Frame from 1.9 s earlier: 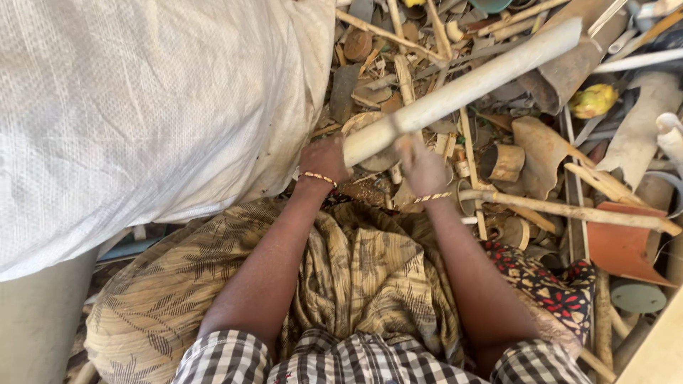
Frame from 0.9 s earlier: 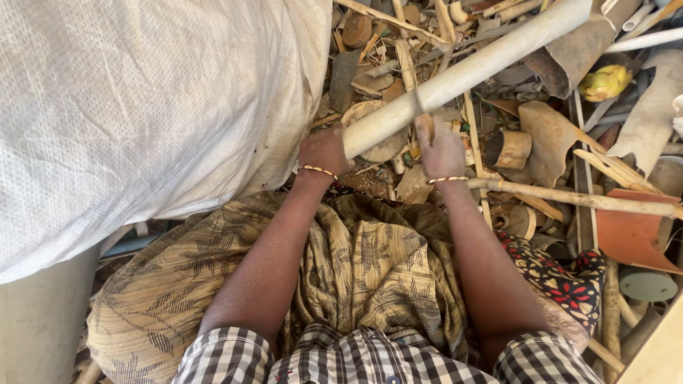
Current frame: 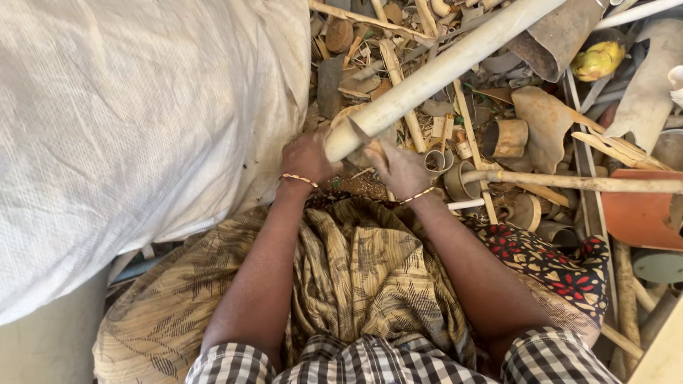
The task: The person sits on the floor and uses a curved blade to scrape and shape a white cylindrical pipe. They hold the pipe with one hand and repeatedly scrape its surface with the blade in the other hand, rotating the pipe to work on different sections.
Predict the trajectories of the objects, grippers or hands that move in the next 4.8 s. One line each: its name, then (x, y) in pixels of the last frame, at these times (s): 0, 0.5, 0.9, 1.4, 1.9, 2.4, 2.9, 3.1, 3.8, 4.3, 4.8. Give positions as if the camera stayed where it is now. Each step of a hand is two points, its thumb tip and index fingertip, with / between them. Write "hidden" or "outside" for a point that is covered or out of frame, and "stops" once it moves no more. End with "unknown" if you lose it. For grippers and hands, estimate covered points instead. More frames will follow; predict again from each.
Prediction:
curved blade with wooden handle: (363, 135) (401, 108) (409, 106) (379, 122) (371, 124) (381, 111) (410, 99) (384, 115) (394, 112) (348, 140) (404, 104)
left hand: (339, 170)/(325, 129) (343, 175)/(326, 129) (344, 172)/(329, 122) (342, 170)/(327, 127) (343, 169)/(326, 130) (344, 161)/(321, 117) (339, 164)/(330, 124) (332, 163)/(328, 118) (338, 168)/(320, 122) (334, 166)/(320, 141) (334, 169)/(320, 142)
right hand: (384, 143)/(389, 135) (394, 135)/(398, 145) (406, 126)/(407, 130) (384, 133)/(388, 141) (387, 134)/(391, 125) (383, 132)/(393, 126) (403, 119)/(406, 128) (397, 128)/(398, 130) (396, 126)/(395, 136) (365, 145)/(377, 152) (396, 125)/(400, 145)

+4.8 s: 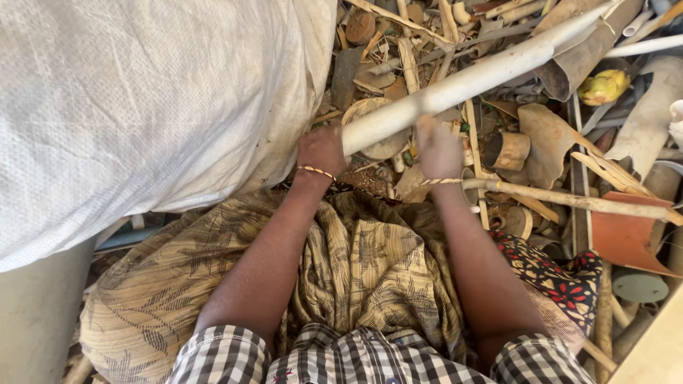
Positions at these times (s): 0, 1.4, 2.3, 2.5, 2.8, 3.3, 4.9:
white cylindrical pipe: (470, 82) (466, 91) (461, 93) (458, 91) (465, 85) (420, 90) (335, 83)
curved blade with wooden handle: (420, 110) (459, 99) (437, 102) (446, 101) (511, 92) (530, 79) (665, 270)
left hand: (345, 163)/(335, 135) (335, 152)/(343, 122) (349, 154)/(345, 111) (348, 153)/(346, 112) (357, 162)/(350, 117) (384, 142)/(382, 154) (306, 87)/(322, 76)
right hand: (411, 129)/(411, 150) (429, 129)/(433, 142) (437, 114)/(434, 123) (445, 111)/(436, 123) (505, 97)/(489, 103) (518, 96)/(501, 107) (650, 295)/(639, 293)

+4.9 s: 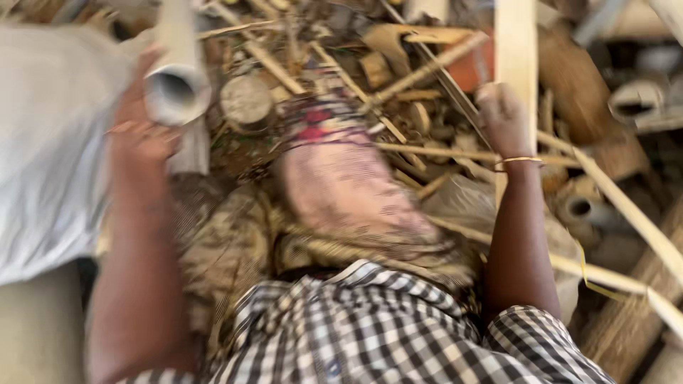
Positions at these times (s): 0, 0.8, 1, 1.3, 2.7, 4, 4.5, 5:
white cylindrical pipe: (177, 48) (175, 62) (168, 60) (169, 63) (179, 52) (177, 45) (202, 37) (205, 34)
left hand: (153, 56)/(168, 49) (128, 62)/(159, 61) (117, 57)/(155, 59) (114, 64)/(154, 69) (140, 65)/(154, 55) (139, 53)/(152, 50) (187, 27)/(204, 38) (192, 31)/(203, 33)
right hand: (483, 93)/(481, 99) (386, 186)/(382, 184) (383, 189)/(380, 186) (384, 182)/(380, 179) (385, 137)/(391, 128) (396, 115)/(399, 105) (476, 113)/(476, 114) (625, 159)/(637, 143)

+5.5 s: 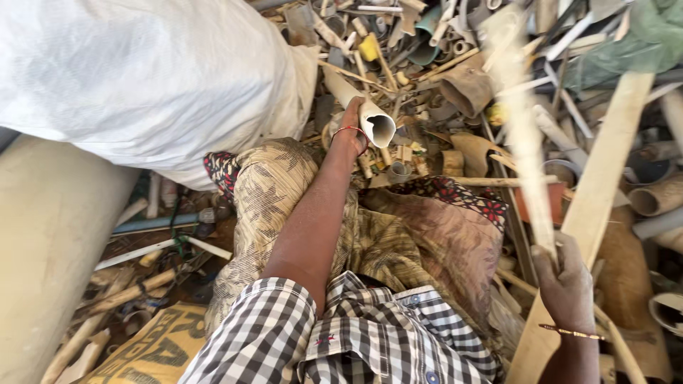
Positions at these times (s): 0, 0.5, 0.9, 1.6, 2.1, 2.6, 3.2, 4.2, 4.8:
white cylindrical pipe: (352, 98) (344, 104) (347, 110) (376, 14) (376, 7) (394, 30) outside (401, 21) (382, 28)
long thin cream stick: (523, 139) (499, 224) (458, 226) (417, 175) (412, 162) (407, 176) hidden (426, 168) (424, 172)
left hand: (361, 96)/(370, 103) (340, 100)/(361, 108) (370, 112)/(373, 122) (402, 23)/(400, 39) (408, 24)/(374, 27) (402, 21)/(374, 14) (422, 15)/outside (408, 13)/(389, 10) (395, 11)/(374, 26)
right hand: (541, 249)/(551, 236) (578, 299)/(582, 268) (528, 294)/(520, 257) (438, 265)/(441, 266) (425, 221)/(424, 213) (416, 218)/(405, 220) (433, 187)/(430, 197) (428, 208)/(430, 199) (444, 214)/(435, 206)

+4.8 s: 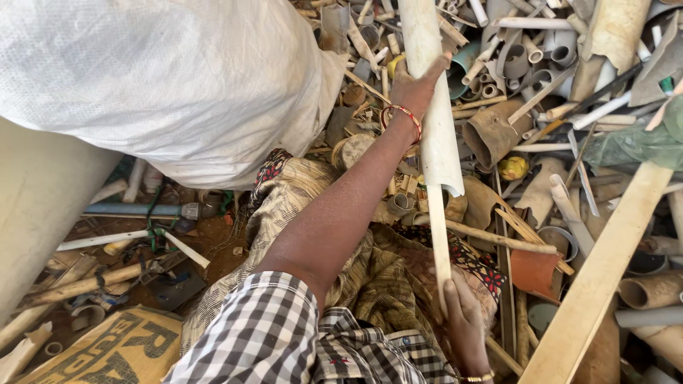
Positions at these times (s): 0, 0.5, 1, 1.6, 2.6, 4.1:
white cylindrical pipe: (427, 69) (446, 86) (447, 85) (424, 68) (468, 61) (460, 74)
long thin cream stick: (438, 224) (438, 214) (433, 208) (426, 202) (456, 227) (439, 212)
left hand: (448, 58)/(417, 63) (460, 65)/(425, 53) (474, 79)/(437, 61) (443, 67)/(419, 71) (475, 94)/(447, 71) (452, 64)/(460, 75)
right hand: (450, 273)/(440, 261) (437, 237)/(426, 250) (430, 234)/(422, 250) (434, 248)/(431, 256) (448, 254)/(445, 259) (432, 272)/(428, 277)

